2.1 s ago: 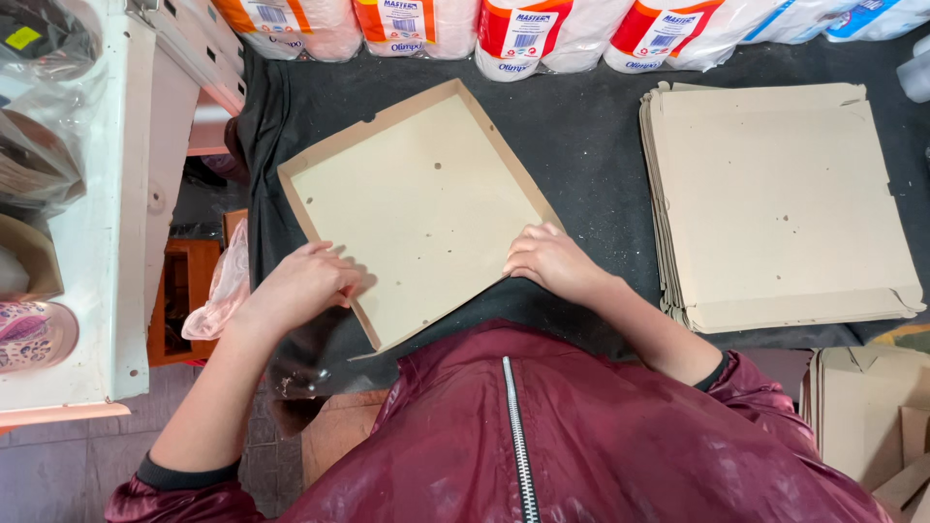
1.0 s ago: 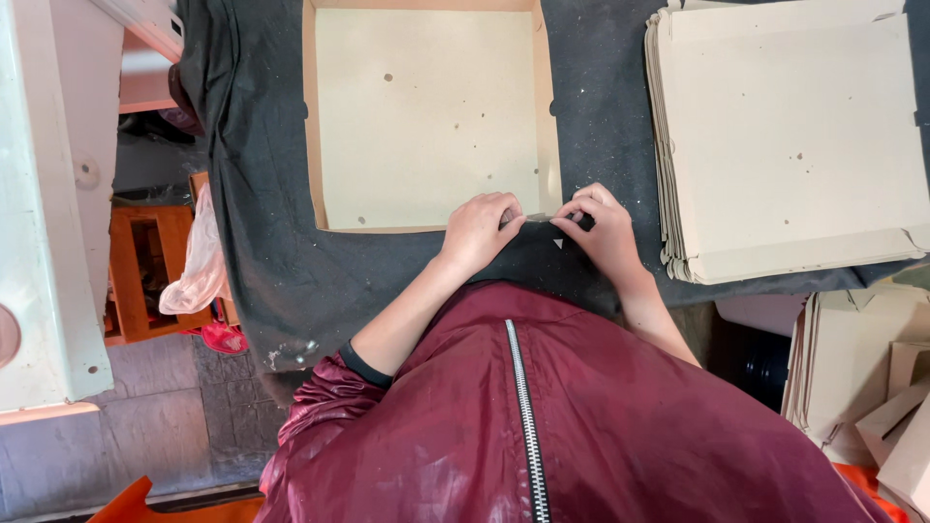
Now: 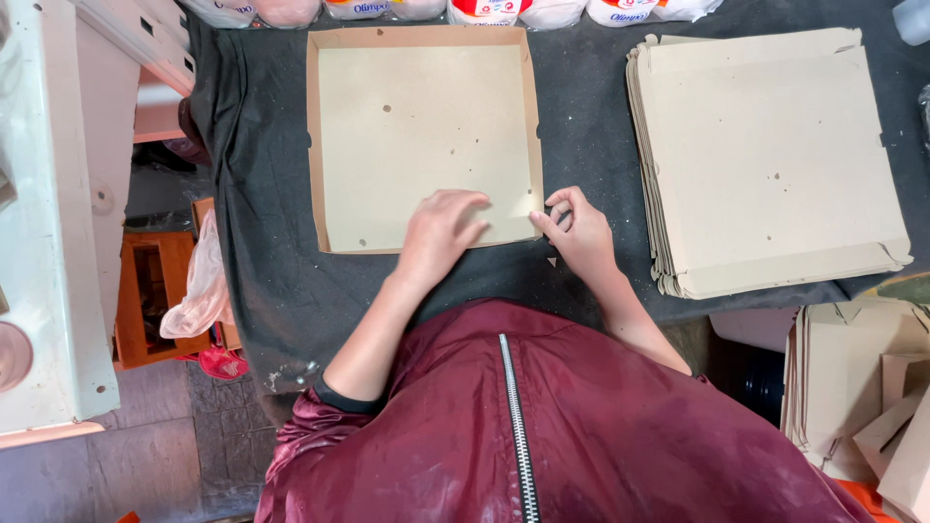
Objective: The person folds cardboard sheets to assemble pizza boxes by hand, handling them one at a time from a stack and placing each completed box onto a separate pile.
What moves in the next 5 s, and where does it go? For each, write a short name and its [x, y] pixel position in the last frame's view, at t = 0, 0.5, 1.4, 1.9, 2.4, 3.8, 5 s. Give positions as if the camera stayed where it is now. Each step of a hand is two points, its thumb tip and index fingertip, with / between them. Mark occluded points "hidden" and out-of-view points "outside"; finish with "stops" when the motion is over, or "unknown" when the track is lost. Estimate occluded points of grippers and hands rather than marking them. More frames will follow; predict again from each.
cardboard pizza box: [424, 139] [427, 144] [851, 208] hidden hidden hidden hidden
cardboard pizza box: [770, 160] [770, 160] [770, 160] [770, 160] [770, 160] [682, 154] [421, 174]
left hand: [479, 224]/[483, 198] [332, 218]/[295, 179] [339, 191]/[354, 183] [363, 199]/[368, 193] [361, 202]/[365, 194] [503, 216]/[505, 175] [480, 288]/[484, 264]
right hand: [537, 215]/[549, 207] [546, 217]/[544, 196] [914, 287]/outside unknown

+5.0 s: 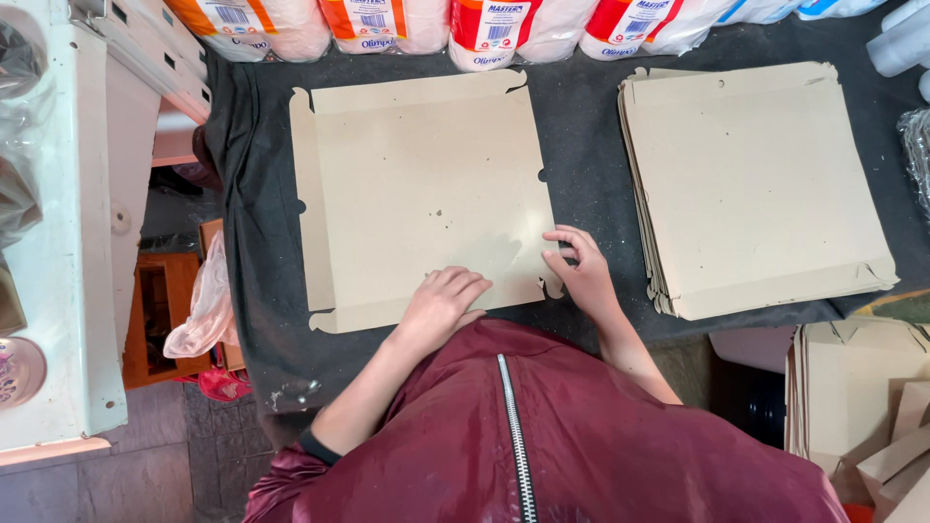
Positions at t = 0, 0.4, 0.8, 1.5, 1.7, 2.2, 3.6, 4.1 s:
cardboard pizza box: [424, 199] [417, 188] [416, 184] [416, 185] [417, 186] [412, 185] [363, 238] [388, 198]
left hand: [482, 308]/[485, 286] [490, 278]/[483, 280] [494, 271]/[490, 273] [507, 275]/[507, 272] [508, 275]/[507, 273] [510, 272]/[511, 268] [320, 322]/[323, 323] [459, 295]/[459, 296]
right hand: [548, 254]/[547, 236] [577, 267]/[553, 250] [554, 277]/[552, 267] [538, 269]/[538, 266] [531, 272]/[530, 270] [522, 278]/[526, 269] [540, 203]/[528, 193] [504, 167]/[505, 144]

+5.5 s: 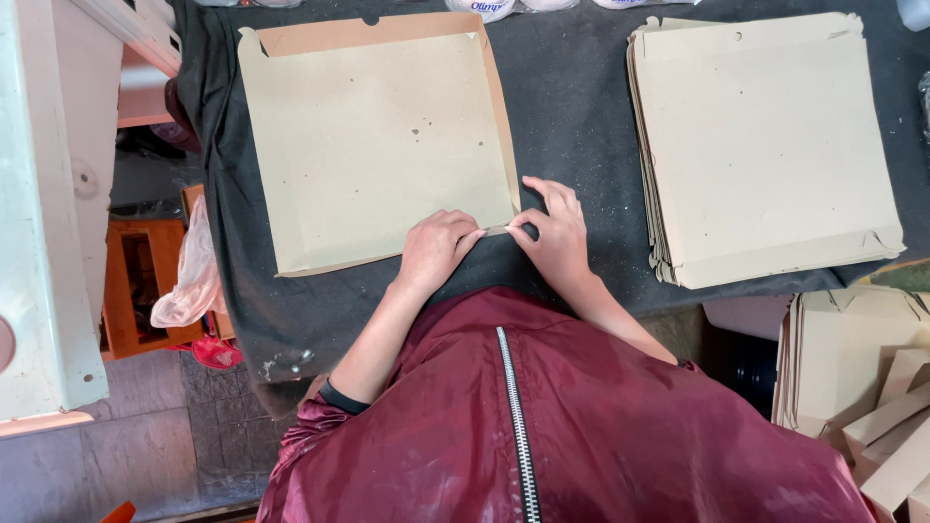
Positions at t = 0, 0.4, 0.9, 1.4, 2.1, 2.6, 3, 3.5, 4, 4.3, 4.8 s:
cardboard pizza box: [382, 141] [383, 143] [391, 159] [383, 151] [428, 121] stops
left hand: [481, 231]/[475, 242] [480, 246]/[491, 233] [264, 271]/[294, 242] [393, 265]/[389, 265] [500, 208]/[490, 216] [498, 213]/[492, 217] [502, 218]/[495, 224] [508, 218]/[503, 223] [524, 214]/[519, 220] stops
right hand: [513, 227]/[519, 225] [518, 225]/[521, 215] [538, 198]/[524, 176] [538, 127]/[536, 93] [550, 225]/[547, 209] [549, 220]/[551, 215] [553, 214]/[557, 210] [552, 214]/[557, 210] [557, 216]/[563, 213] [539, 218]/[544, 216] [543, 217]/[549, 215]

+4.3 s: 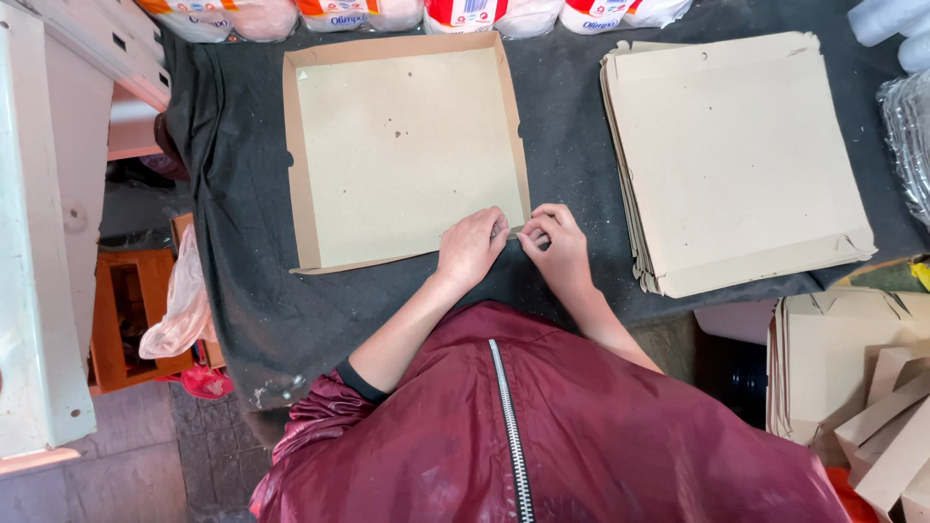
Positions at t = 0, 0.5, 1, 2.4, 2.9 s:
cardboard pizza box: [405, 151] [410, 148] [407, 153] [365, 153] [368, 154]
left hand: [506, 234]/[502, 235] [505, 233]/[503, 237] [400, 266]/[394, 269] [449, 234]/[441, 240] [467, 241]/[460, 244]
right hand: [523, 234]/[527, 231] [527, 233]/[532, 231] [530, 222]/[534, 201] [521, 195]/[489, 168] [498, 238]/[502, 233]

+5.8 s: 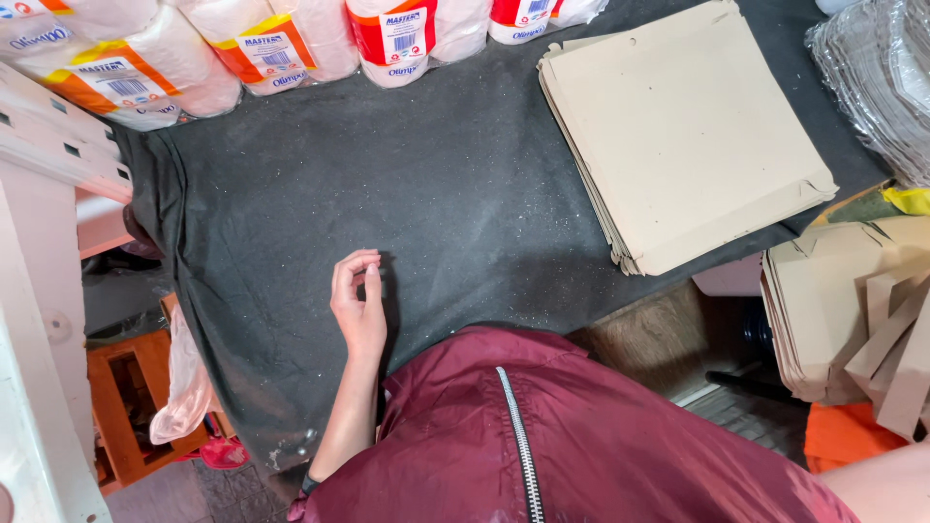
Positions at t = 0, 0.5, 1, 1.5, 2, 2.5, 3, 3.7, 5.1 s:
cardboard pizza box: [686, 134] [686, 134] [686, 134] [686, 134] [701, 128] [509, 192] [364, 230] [360, 201] [358, 198]
left hand: [369, 266]/[375, 261] [366, 272]/[366, 260] [360, 280]/[361, 269] [348, 295]/[341, 277] [351, 288]/[360, 272] [281, 257]/[343, 218] [274, 291]/[272, 277] [451, 288]/[445, 273] [466, 262]/[466, 260]

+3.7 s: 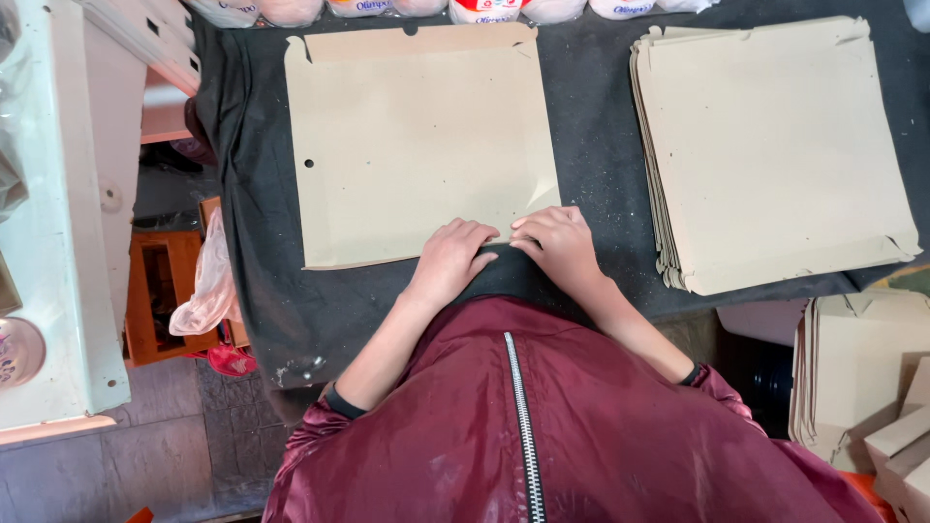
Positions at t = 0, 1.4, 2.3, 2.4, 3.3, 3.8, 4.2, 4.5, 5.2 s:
left hand: [494, 256]/[491, 239] [516, 233]/[516, 231] [321, 254]/[341, 227] [303, 274]/[331, 237] [485, 257]/[472, 260] [502, 235]/[491, 241] [503, 234]/[491, 242] [500, 232]/[491, 241] [515, 235]/[515, 233]
right hand: [515, 238]/[517, 240] [539, 232]/[539, 228] [543, 220]/[551, 200] [549, 222]/[546, 206] [547, 173]/[542, 144] [551, 233]/[539, 223] [549, 231]/[550, 227] [559, 233]/[561, 230] [540, 231]/[548, 230]

